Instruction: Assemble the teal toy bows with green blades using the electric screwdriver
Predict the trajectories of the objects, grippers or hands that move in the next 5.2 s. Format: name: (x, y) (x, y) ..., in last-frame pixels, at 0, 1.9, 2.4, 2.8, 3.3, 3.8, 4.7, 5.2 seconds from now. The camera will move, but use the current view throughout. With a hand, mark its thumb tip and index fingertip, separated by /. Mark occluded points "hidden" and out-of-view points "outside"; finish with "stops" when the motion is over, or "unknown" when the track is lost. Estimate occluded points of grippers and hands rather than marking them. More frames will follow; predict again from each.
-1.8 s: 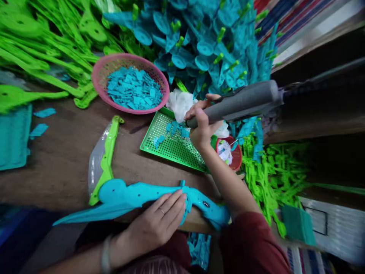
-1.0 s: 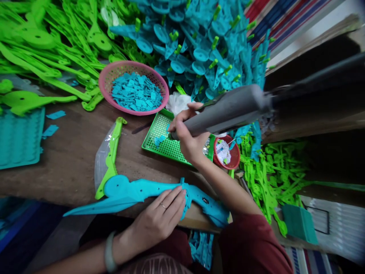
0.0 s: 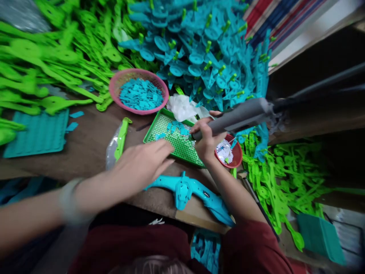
grey electric screwdriver: (234, 119) (246, 230) (299, 157) (238, 131) (283, 134) (282, 131) (254, 136) (241, 136)
left hand: (177, 162)/(175, 152) (179, 200)/(189, 192) (178, 142)/(178, 136) (168, 131)/(169, 130) (194, 152)/(196, 153) (186, 135)/(185, 139) (184, 164)/(194, 163) (175, 185)/(189, 186)
right hand: (202, 123)/(210, 114) (190, 215)/(203, 202) (256, 158)/(260, 148) (211, 133)/(214, 122) (242, 131)/(247, 124) (239, 129)/(244, 121) (224, 137)/(226, 131) (215, 136)/(217, 132)

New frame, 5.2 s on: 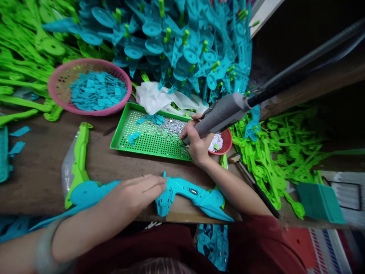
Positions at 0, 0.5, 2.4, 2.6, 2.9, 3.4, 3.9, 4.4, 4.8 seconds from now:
grey electric screwdriver: (218, 118) (214, 118) (212, 110) (209, 106) (203, 105) (208, 107) (247, 118) (287, 217) (269, 218)
teal toy bow with green blades: (167, 192) (167, 192) (163, 190) (165, 188) (165, 188) (163, 187) (166, 200) (165, 192) (165, 192)
left hand: (151, 191)/(169, 188) (165, 139)/(165, 141) (179, 194)/(185, 199) (180, 190)/(188, 195) (190, 191)/(195, 194) (187, 201)/(195, 194) (179, 169)/(179, 163) (187, 217)/(197, 201) (187, 216)/(197, 204)
right hand: (187, 124)/(192, 119) (185, 127)/(190, 118) (182, 127)/(185, 120) (178, 126)/(181, 119) (175, 124)/(184, 122) (178, 125)/(185, 121) (204, 128)/(207, 113) (219, 205)/(225, 181) (211, 208)/(220, 188)

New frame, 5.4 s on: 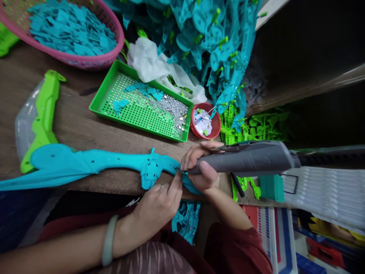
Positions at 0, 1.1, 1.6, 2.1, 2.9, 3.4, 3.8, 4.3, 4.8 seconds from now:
grey electric screwdriver: (244, 160) (280, 190) (247, 175) (233, 167) (218, 84) (280, 190) (244, 128) (219, 86) (285, 134)
teal toy bow with green blades: (151, 167) (150, 169) (151, 167) (151, 167) (145, 172) (147, 170) (146, 170) (144, 174) (141, 171)
left hand: (172, 190)/(181, 179) (179, 192)/(184, 184) (170, 191)/(181, 178) (171, 190)/(179, 180) (183, 190)/(190, 181) (180, 190)/(187, 186) (180, 192)/(183, 192) (177, 191)/(182, 180) (180, 188)/(189, 179)
right hand: (201, 163)/(207, 147) (217, 176)/(228, 158) (194, 169)/(204, 151) (185, 172)/(183, 152) (180, 90)/(189, 85) (218, 182)/(229, 164) unknown

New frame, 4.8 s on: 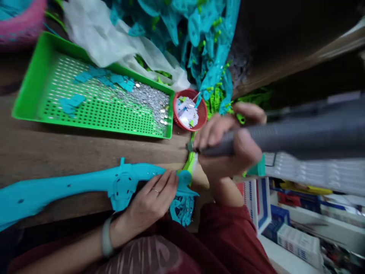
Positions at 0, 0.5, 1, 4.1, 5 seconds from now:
grey electric screwdriver: (285, 137) (274, 201) (251, 180) hidden hidden
left hand: (171, 193)/(179, 180) (177, 196)/(184, 183) (171, 201)/(181, 190) outside outside
right hand: (237, 148)/(240, 128) (218, 190)/(230, 177) (217, 202)/(197, 177) unknown

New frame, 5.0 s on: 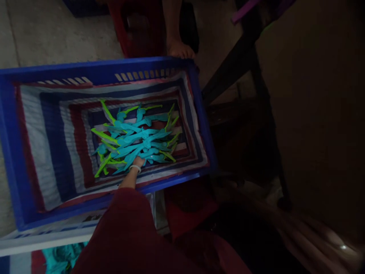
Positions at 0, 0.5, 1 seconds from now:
left hand: (154, 160)/(152, 156) (173, 184)/(171, 177) (173, 181)/(170, 173)

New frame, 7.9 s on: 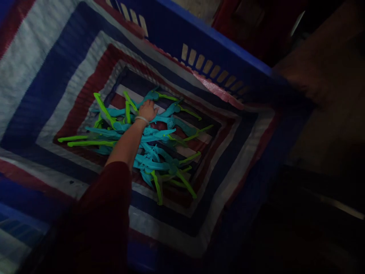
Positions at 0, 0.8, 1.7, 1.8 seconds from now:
left hand: (159, 109)/(155, 104) (163, 143)/(161, 139) (160, 261)/(177, 250) (165, 272)/(176, 255)

